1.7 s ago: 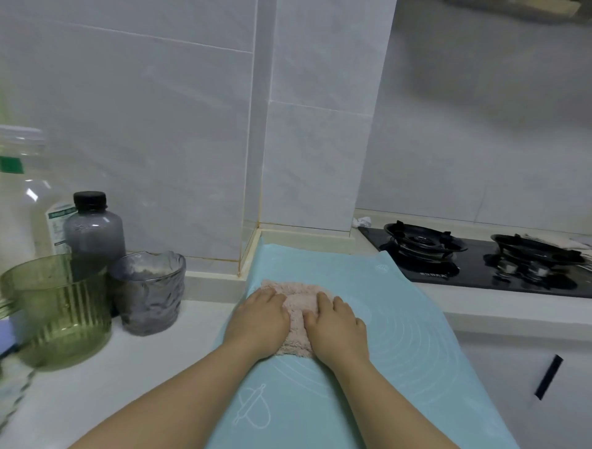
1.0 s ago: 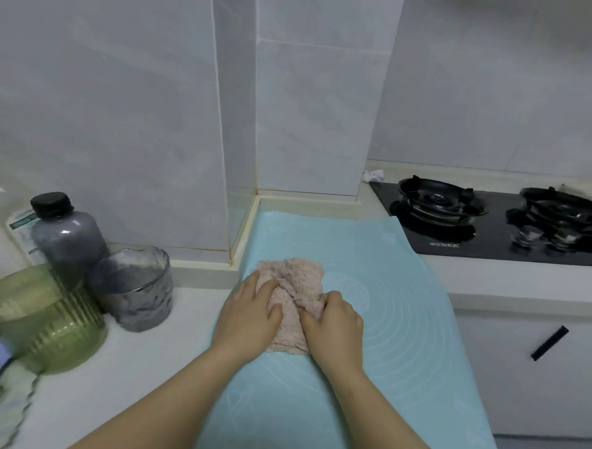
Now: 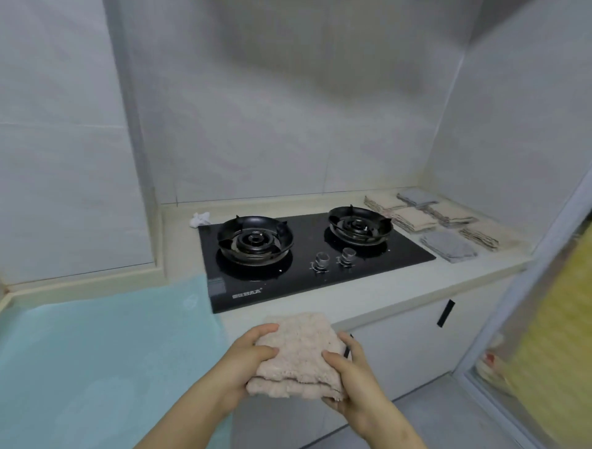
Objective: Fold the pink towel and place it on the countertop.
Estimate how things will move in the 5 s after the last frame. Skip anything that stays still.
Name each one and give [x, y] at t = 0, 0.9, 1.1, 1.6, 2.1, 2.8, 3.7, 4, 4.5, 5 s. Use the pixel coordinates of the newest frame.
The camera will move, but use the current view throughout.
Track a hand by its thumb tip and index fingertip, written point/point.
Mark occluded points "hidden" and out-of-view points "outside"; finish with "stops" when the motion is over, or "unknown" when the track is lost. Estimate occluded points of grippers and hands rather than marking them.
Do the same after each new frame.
folded pink towel: [296, 356] [423, 250] [426, 250] [424, 260] [418, 262] [418, 264] [414, 253] stops
left hand: [276, 351]/[282, 328] [425, 225]/[428, 219] [431, 225]/[433, 219] [444, 239]/[440, 231] [440, 241]/[439, 233] [440, 243]/[437, 237] [398, 196]/[392, 195] [383, 195]/[376, 193] [379, 203]/[370, 201] [391, 201]/[381, 199]
right hand: [323, 355]/[328, 332] [450, 237]/[449, 231] [451, 229]/[457, 230] [455, 235]/[463, 232] [458, 238]/[446, 226] [457, 240]/[443, 232] [425, 202]/[423, 199] [418, 195]/[414, 194] [416, 195]/[413, 193] [421, 195]/[419, 191]

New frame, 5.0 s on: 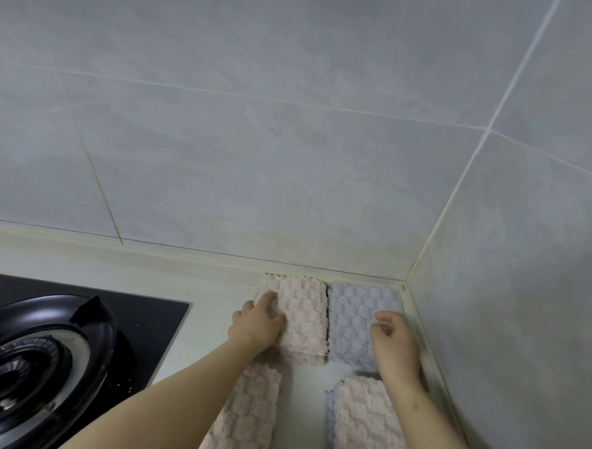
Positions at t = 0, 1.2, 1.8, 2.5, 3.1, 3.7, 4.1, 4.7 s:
pink and gray folded towel stack: [245, 409] [245, 417] [285, 414] [279, 392] stops
left hand: [280, 310]/[274, 290] [243, 417]/[207, 372] [288, 417]/[248, 359] outside outside outside outside outside
right hand: [375, 326]/[372, 314] [390, 407]/[384, 390] [386, 421]/[378, 402] outside outside outside outside outside

